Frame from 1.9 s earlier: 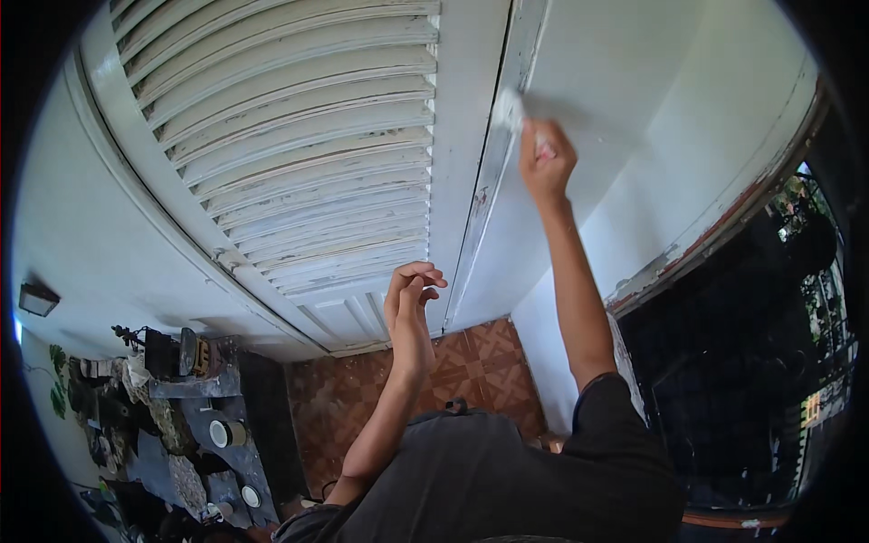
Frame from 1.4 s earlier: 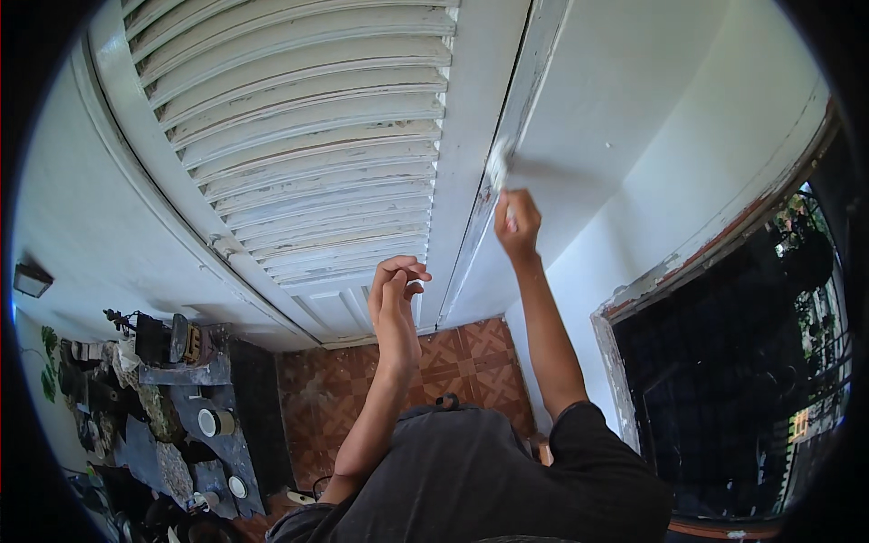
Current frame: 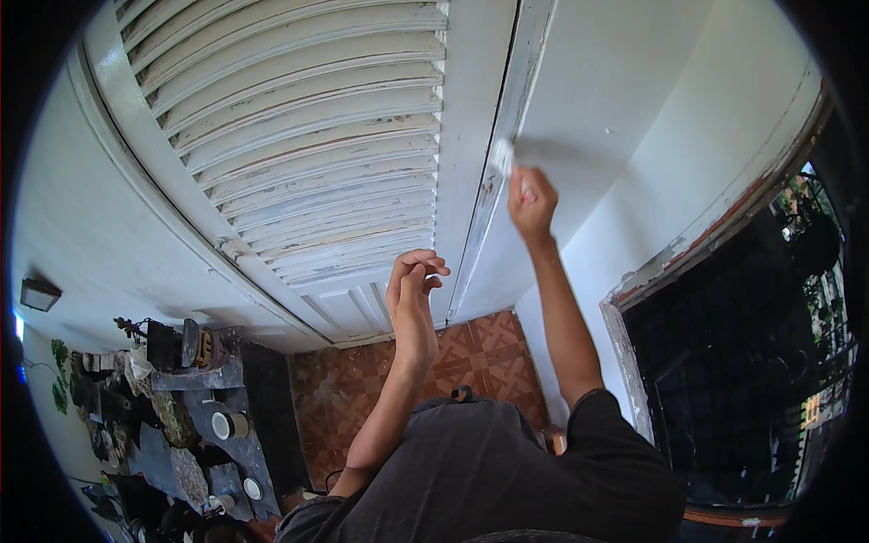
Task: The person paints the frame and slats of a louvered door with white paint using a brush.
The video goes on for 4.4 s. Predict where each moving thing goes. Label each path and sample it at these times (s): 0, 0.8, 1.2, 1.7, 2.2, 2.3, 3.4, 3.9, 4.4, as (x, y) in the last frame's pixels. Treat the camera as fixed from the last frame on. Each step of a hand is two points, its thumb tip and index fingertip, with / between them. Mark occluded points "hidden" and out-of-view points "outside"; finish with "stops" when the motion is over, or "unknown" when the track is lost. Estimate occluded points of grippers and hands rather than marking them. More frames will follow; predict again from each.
white paint-covered brush: (512, 170) (491, 285) (506, 290) (499, 225) (490, 225) (486, 233) (503, 181) (480, 259) (522, 149)
left hand: (418, 266)/(433, 257) (403, 274)/(415, 264) unknown
right hand: (514, 172)/(517, 174) (506, 280)/(501, 283) (509, 317)/(503, 306) (504, 256)/(508, 245) (493, 250)/(496, 240) (492, 258)/(495, 249) (506, 213)/(511, 199) (486, 271)/(489, 267) (519, 181)/(529, 168)

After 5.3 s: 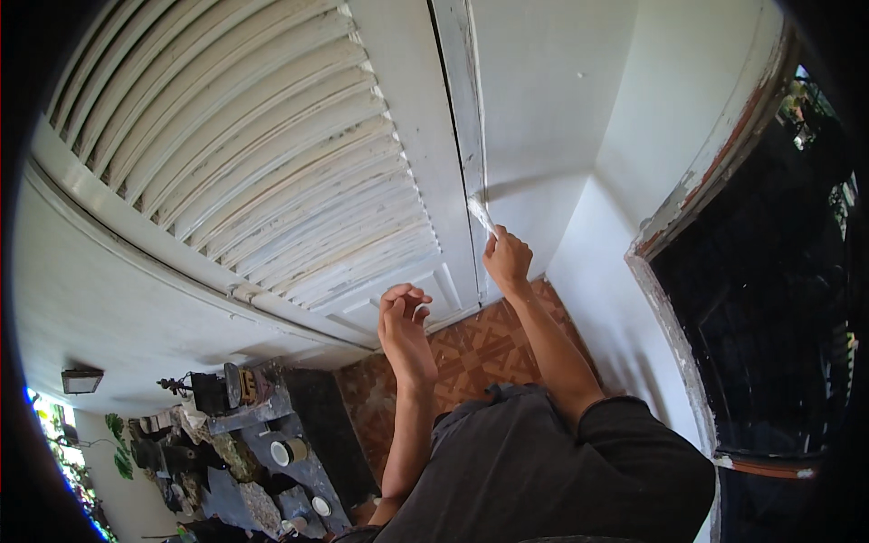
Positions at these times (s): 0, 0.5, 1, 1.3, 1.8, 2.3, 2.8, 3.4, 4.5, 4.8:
white paint-covered brush: (486, 221) (478, 160) (489, 221) (491, 159) (489, 216) (483, 228) (489, 151) (485, 256) (485, 246) (489, 237)
left hand: (399, 301)/(408, 287) (390, 308)/(400, 294) (398, 306)/(408, 293) (405, 301)/(415, 287) (411, 299)/(419, 285) (420, 301)/(428, 287) (417, 303)/(426, 289) (409, 297)/(418, 283) (385, 305)/(395, 293) (384, 304)/(396, 292)
right hand: (495, 236)/(499, 234) (489, 190)/(493, 177) (495, 234)/(498, 229) (500, 187)/(505, 177) (496, 237)/(498, 229) (489, 243)/(492, 238) (495, 184)/(499, 172) (491, 269)/(496, 262) (495, 263)/(497, 257) (494, 252)/(497, 247)

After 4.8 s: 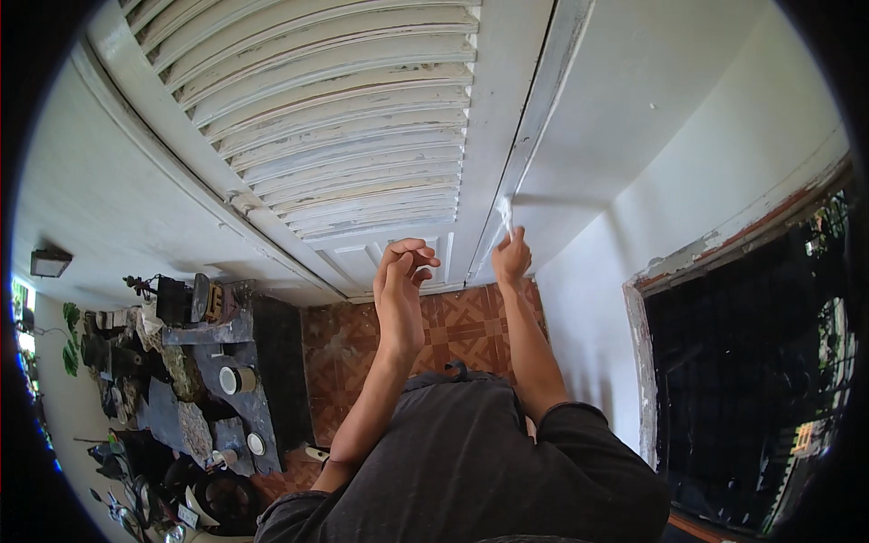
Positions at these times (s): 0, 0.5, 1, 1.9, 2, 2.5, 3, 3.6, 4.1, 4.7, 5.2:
white paint-covered brush: (508, 221) (548, 149) (497, 244) (533, 173) (521, 187) (486, 267) (517, 270) (451, 260) outside outside outside
left hand: (406, 255)/(422, 245) (422, 260)/(437, 250) (407, 274)/(421, 263) (438, 266)/(452, 255) (435, 266)/(449, 255) (427, 265)/(439, 255) (432, 279)/(441, 276) (340, 311)/(348, 304) (286, 328)/(294, 318) (361, 293)/(371, 285) (407, 293)/(416, 284)
right hand: (509, 238)/(513, 233) (541, 181)/(546, 176) (498, 260)/(503, 255) (525, 205)/(531, 198) (517, 217)/(521, 209) (492, 285)/(496, 277) (530, 284)/(523, 279) (481, 244)/(467, 250) (613, 29)/(605, 14) outside outside

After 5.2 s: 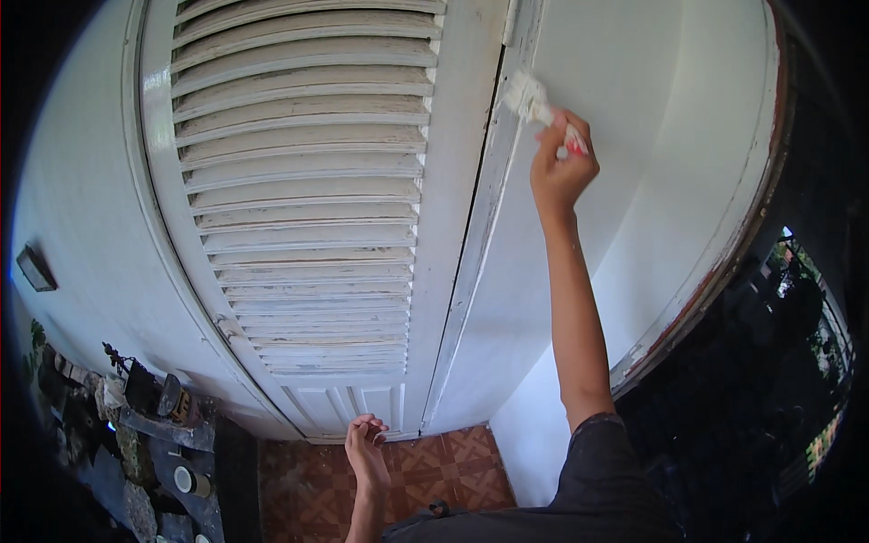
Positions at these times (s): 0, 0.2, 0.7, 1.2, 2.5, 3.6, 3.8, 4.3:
white paint-covered brush: (542, 113) (518, 130) (522, 140) (509, 159) (514, 134) (520, 133) (508, 177) (536, 87)
right hand: (553, 124)/(549, 120) (524, 134)/(526, 132) (530, 151)/(531, 146) (522, 151)/(522, 161) (522, 136)/(525, 133) (534, 140)/(530, 138) (521, 171)/(519, 176) (546, 89)/(544, 92)

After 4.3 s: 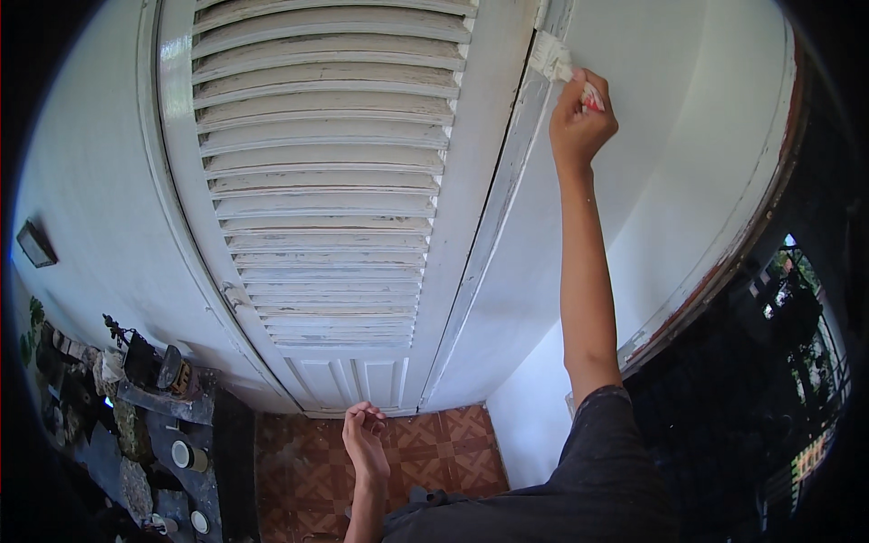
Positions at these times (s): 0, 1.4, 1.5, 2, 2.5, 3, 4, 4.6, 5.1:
white paint-covered brush: (566, 72) (499, 253) (502, 258) (501, 254) (513, 230) (509, 210) (524, 192) (480, 286) (521, 186)
left hand: (359, 413)/(367, 407) (385, 402)/(394, 397) (388, 403)/(397, 397) (392, 403)/(401, 397) (395, 397)/(403, 391) (386, 398)/(394, 392) (396, 399)/(404, 393) (387, 394)/(394, 390) (388, 398)/(396, 394)
right hand: (576, 75)/(573, 77) (502, 256)/(501, 256) (509, 260)/(508, 260) (504, 260)/(504, 263) (516, 229)/(517, 232) (513, 219)/(513, 220) (524, 187)/(527, 196) (480, 291)/(483, 296) (525, 190)/(526, 197)

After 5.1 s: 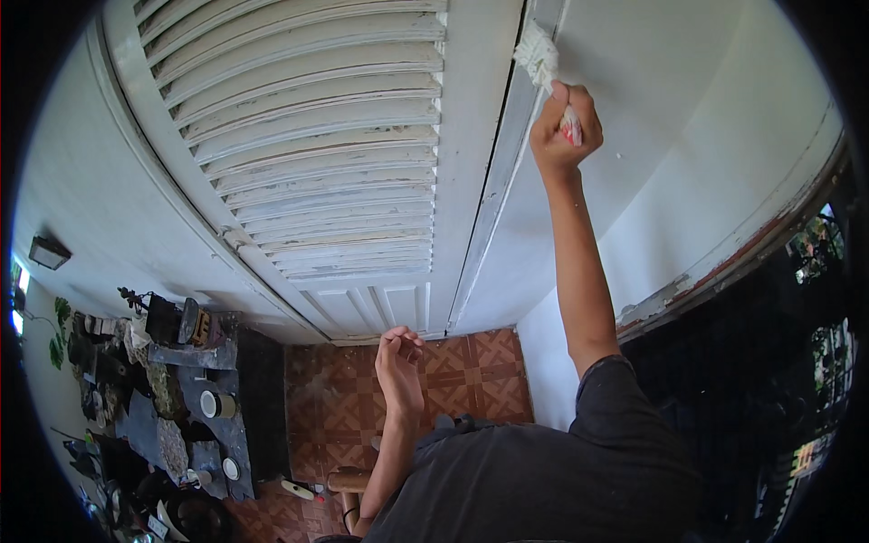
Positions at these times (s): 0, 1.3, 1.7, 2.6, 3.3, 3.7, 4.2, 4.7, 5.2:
white paint-covered brush: (549, 81) (388, 352) (296, 373) (212, 407) (210, 395) (213, 398) (214, 398) (218, 389) (211, 396)
left hand: (395, 337)/(404, 331) (302, 403)/(303, 393) (260, 451)/(258, 441) (232, 505)/(230, 499) (214, 487)/(215, 482) stops
right hand: (554, 87)/(555, 96) (386, 346)/(392, 347) (293, 369)/(299, 366) (210, 405)/(213, 401) (203, 389)/(210, 387) (207, 395)/(213, 392) (208, 396)/(213, 391) (211, 380)/(221, 384) (204, 390)/(210, 389)

